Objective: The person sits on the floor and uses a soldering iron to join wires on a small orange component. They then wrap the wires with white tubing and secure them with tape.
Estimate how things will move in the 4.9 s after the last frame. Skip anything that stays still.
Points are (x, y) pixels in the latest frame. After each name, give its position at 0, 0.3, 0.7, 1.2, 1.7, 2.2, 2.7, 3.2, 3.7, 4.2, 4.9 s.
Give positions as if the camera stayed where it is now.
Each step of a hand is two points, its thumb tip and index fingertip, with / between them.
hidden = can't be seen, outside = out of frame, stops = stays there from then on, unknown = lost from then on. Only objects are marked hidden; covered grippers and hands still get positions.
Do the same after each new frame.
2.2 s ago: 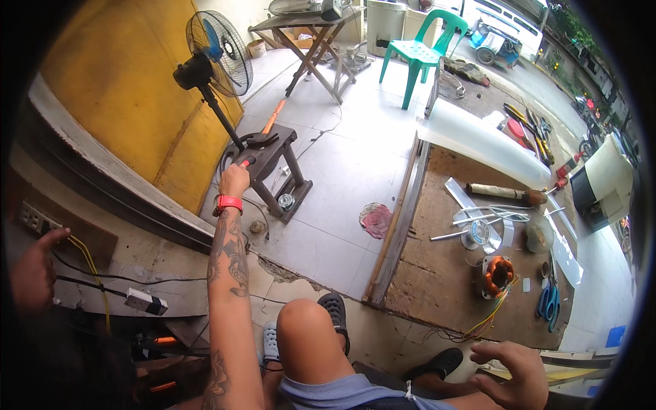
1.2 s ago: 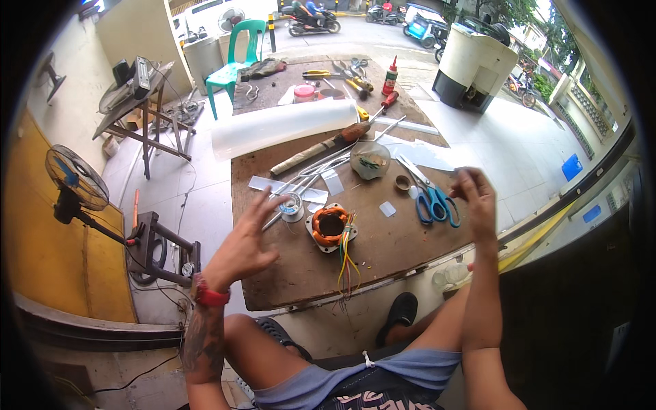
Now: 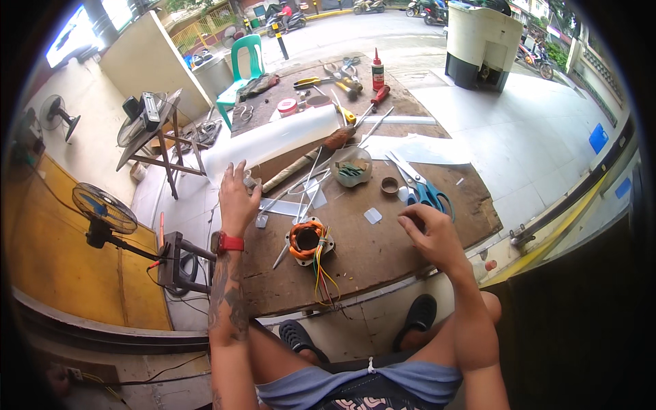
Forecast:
white sleeving tube: hidden (283, 181) (248, 209) (394, 244) (396, 200) (372, 221) (401, 263) (354, 170) (399, 200) (381, 189) (374, 198)
white sleeving tube: hidden hidden (300, 203) (300, 203) (300, 201) (329, 223) (342, 236) (360, 207) (389, 193) (380, 198) (375, 197)
left hand: (255, 179)/(245, 163) (265, 201)/(260, 204) (227, 234)/(233, 234) (345, 297)/(342, 287) (267, 246)/(263, 242) (342, 282)/(338, 274) (339, 315)/(334, 301) (343, 259)/(340, 256) (338, 263)/(311, 243) (325, 269)/(312, 253) (328, 263)/(324, 256)
right hand: (403, 220)/(404, 215) (399, 215)/(401, 211) (393, 215)/(392, 209) (355, 283)/(344, 281) (381, 217)/(374, 214) (348, 264)/(339, 260) (352, 299)/(342, 291) (426, 103)/(400, 118) (367, 221)/(362, 227) (357, 225)/(352, 222) (351, 226)/(347, 227)

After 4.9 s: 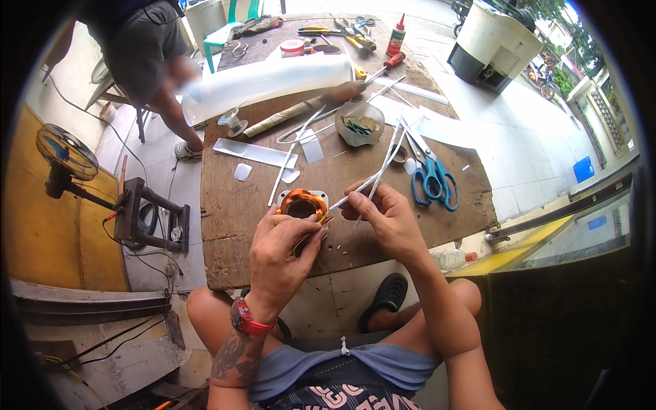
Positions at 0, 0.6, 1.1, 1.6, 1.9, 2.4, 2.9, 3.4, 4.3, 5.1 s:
white sleeving tube: (385, 167) (372, 163) (368, 166) (386, 174) (376, 169) (369, 154) (332, 152) (314, 179) (317, 161) (323, 165)
white sleeving tube: (384, 167) (401, 169) (384, 163) (388, 176) (386, 169) (382, 169) (377, 161) (363, 166) (367, 167) (372, 173)
right hand: (354, 195)/(346, 195) (342, 194)/(339, 196) (342, 201)/(336, 200) (344, 207)/(339, 199) (341, 206)/(337, 200) (339, 207)/(336, 202) (333, 209)/(333, 202) (332, 214)/(330, 203) (337, 201)/(334, 199) (344, 201)/(339, 193)

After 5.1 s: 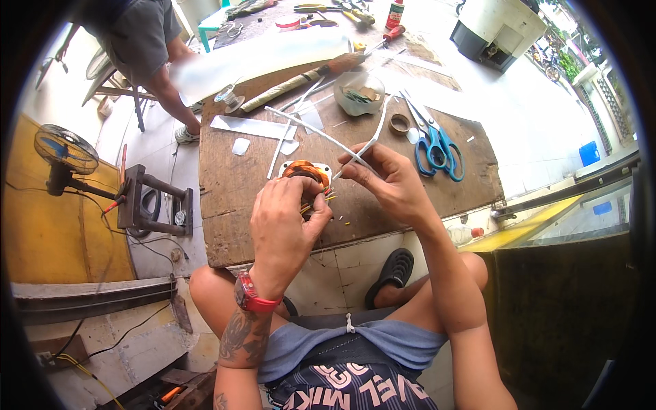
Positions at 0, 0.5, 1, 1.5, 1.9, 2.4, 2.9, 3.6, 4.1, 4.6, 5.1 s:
white sleeving tube: (322, 134) (312, 151) (309, 151) (338, 154) (401, 150) (379, 154) (359, 154) stops
white sleeving tube: (283, 134) (283, 134) (283, 134) (283, 134) (283, 134) (283, 134) (283, 134) (273, 141) (424, 165) (406, 152) (405, 150)
left hand: (322, 200)/(312, 193) (322, 200)/(312, 193) (320, 203)/(307, 190) (317, 207)/(316, 195) (327, 215)/(315, 196) (324, 213)/(313, 195) (324, 215)/(312, 197) (229, 188)/(226, 191) (318, 220)/(302, 196) (314, 209)/(298, 187) (316, 209)/(299, 188)
right hand: (344, 169)/(339, 163) (336, 182)/(334, 173) (331, 185)/(327, 180) (347, 165)/(358, 181) (385, 158)/(372, 164) (371, 159)/(358, 168) (341, 170)/(333, 179) (369, 185)/(362, 185) (361, 186)/(349, 184) (354, 171)/(347, 172) (348, 174)/(345, 171)

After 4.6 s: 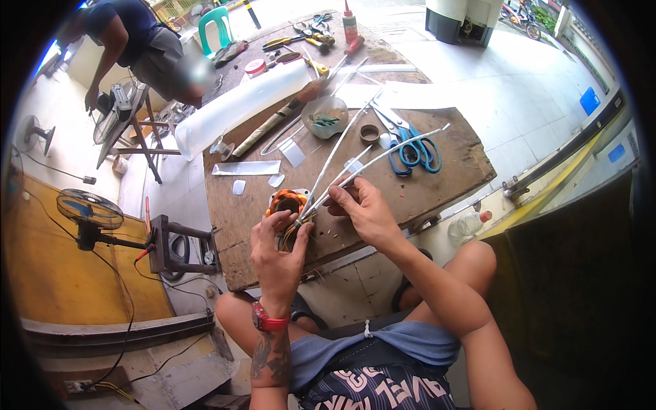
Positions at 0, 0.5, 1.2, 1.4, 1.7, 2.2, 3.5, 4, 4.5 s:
white sleeving tube: (377, 159) (373, 157) (373, 167) (375, 163) (365, 176) stops
white sleeving tube: hidden hidden hidden hidden (291, 135) (272, 113) (379, 195) (373, 181) (355, 166)
white sleeving tube: hidden hidden hidden hidden (287, 133) (277, 129) (384, 197) (378, 183) (355, 179)
left hand: (306, 228)/(287, 213) (307, 228)/(289, 213) (310, 226)/(292, 212) (311, 226)/(293, 213) (264, 163)/(260, 156) (225, 163)/(225, 164) (334, 274)/(339, 272) (332, 257)/(328, 255) (306, 220)/(292, 207)
right hand: (333, 188)/(330, 190) (328, 192)/(327, 190) (322, 200)/(321, 204) (315, 206)/(323, 209) (332, 201)/(342, 215) (339, 208)/(344, 197) (421, 156)/(396, 147) (342, 230)/(335, 225) (336, 192)/(332, 196)

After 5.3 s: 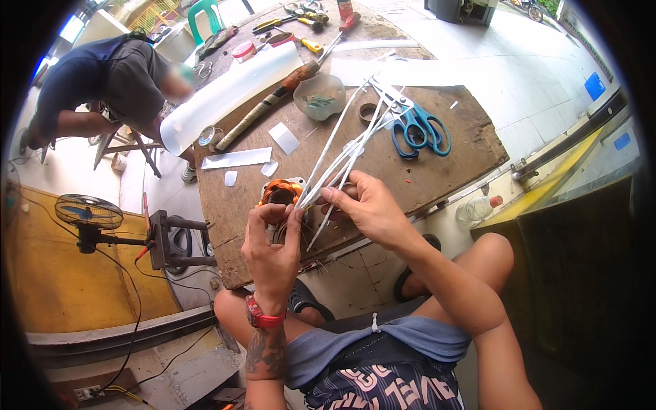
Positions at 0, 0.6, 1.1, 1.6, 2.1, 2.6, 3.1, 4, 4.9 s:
white sleeving tube: (348, 167) (342, 173) (335, 181) (395, 156) (395, 156) (390, 157) (386, 161) (384, 160) (382, 152)
left hand: (296, 213)/(280, 208) (297, 214)/(281, 208) (303, 220)/(281, 207) (300, 220)/(285, 208) (299, 220)/(284, 208) (300, 220)/(282, 207) (302, 220)/(286, 207) (302, 217)/(292, 208) (304, 213)/(302, 202)
right hand: (325, 191)/(323, 191) (318, 190)/(314, 191) (318, 196)/(320, 204) (380, 156)/(372, 166) (380, 154)/(373, 163) (374, 153)/(367, 165) (345, 179)/(346, 180) (335, 182)/(339, 183) (324, 197)/(334, 182)

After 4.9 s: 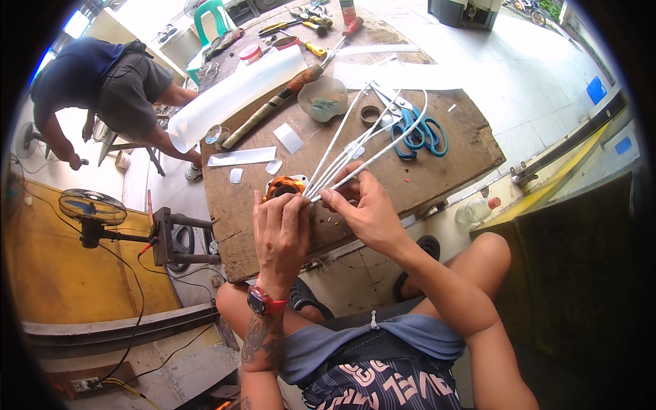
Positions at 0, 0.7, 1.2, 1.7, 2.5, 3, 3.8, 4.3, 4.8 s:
white sleeving tube: (357, 151) (357, 151) (345, 136) (354, 136) (355, 151) (354, 149) (356, 132) (350, 147) (352, 146)
white sleeving tube: (362, 142) (362, 142) (338, 133) (351, 126) (356, 142) (355, 141) (353, 126) (348, 142) (351, 142)
white sleeving tube: (381, 153) (380, 159) (360, 149) (365, 151) (366, 161) (366, 158) (371, 148) stops
left hand: (306, 210)/(304, 198) (305, 219)/(287, 202) (303, 216)/(292, 211) (305, 212)/(299, 198) (314, 212)/(306, 200) (316, 211)/(308, 201) (303, 214)/(279, 198) (305, 215)/(265, 189) (307, 216)/(299, 203)
right hand: (326, 194)/(335, 181) (315, 193)/(315, 198) (303, 193)/(307, 199) (314, 197)/(318, 204) (341, 87)/(345, 82) (344, 84)/(341, 80) (325, 182)/(322, 178) (319, 194)/(315, 190) (315, 195)/(315, 194)

